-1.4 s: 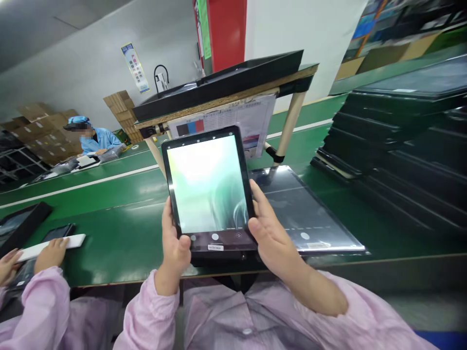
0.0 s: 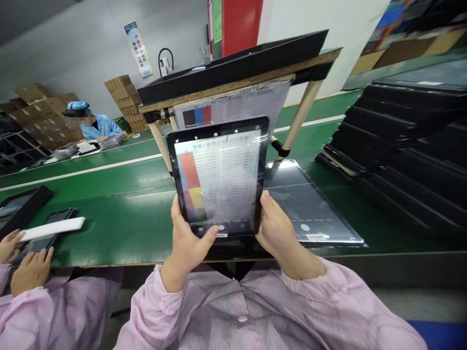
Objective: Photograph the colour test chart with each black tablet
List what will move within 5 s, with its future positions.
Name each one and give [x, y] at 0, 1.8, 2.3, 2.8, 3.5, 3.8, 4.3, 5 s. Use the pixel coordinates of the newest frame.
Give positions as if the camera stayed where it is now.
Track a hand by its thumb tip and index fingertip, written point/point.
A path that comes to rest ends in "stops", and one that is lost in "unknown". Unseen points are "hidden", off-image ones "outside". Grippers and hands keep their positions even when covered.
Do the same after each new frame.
black tablet: [220, 181] [235, 241] stops
black tablet: [306, 206] [281, 203] [292, 203] [296, 204] [248, 178] [224, 175] stops
right hand: [261, 189]/[236, 185] [350, 198]/[333, 189] [353, 198]/[329, 192] [375, 187]/[334, 187] [313, 191]/[293, 171] [277, 173]/[256, 171] [268, 178]/[251, 178] [269, 178]/[250, 180]

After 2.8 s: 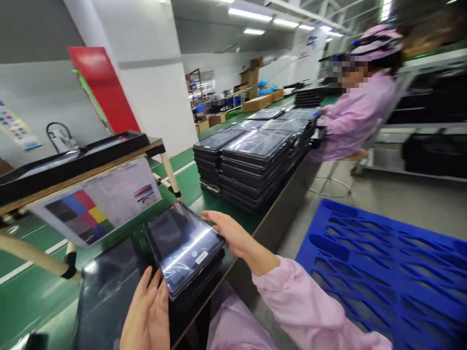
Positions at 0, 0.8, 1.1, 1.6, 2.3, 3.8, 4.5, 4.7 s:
black tablet: [182, 243] [140, 242] [114, 253] [119, 250] [116, 252] [113, 246] [139, 273] [161, 256]
right hand: [204, 213]/[196, 217] [168, 239]/[165, 221] [148, 233]/[142, 232] [143, 240]/[141, 241] [141, 242]/[136, 247] [143, 253]/[137, 248] [155, 241]/[153, 199] [175, 217]/[168, 193]

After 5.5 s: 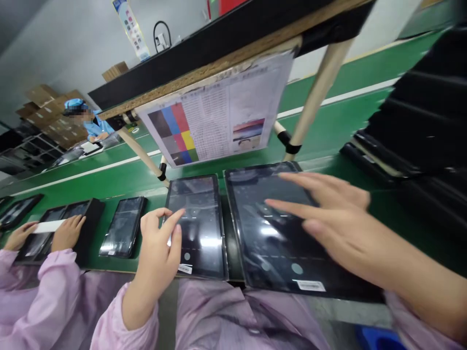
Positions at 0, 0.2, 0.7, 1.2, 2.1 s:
left hand: [174, 227]/[183, 212] [176, 222]/[183, 211] [187, 229]/[192, 219] [200, 234]/[202, 217] [234, 261]/[250, 237]
right hand: [302, 221]/[268, 207] [349, 225]/[295, 200] [338, 219]/[304, 218] unknown

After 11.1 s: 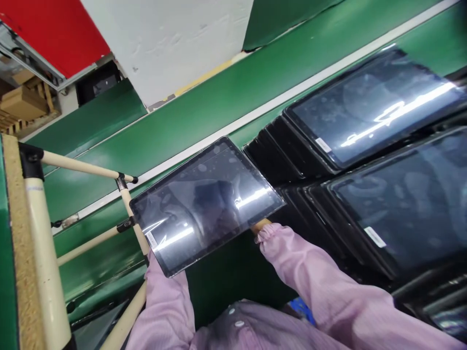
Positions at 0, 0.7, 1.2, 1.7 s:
stack of black tablets: hidden [207, 180] [222, 171] [233, 164]

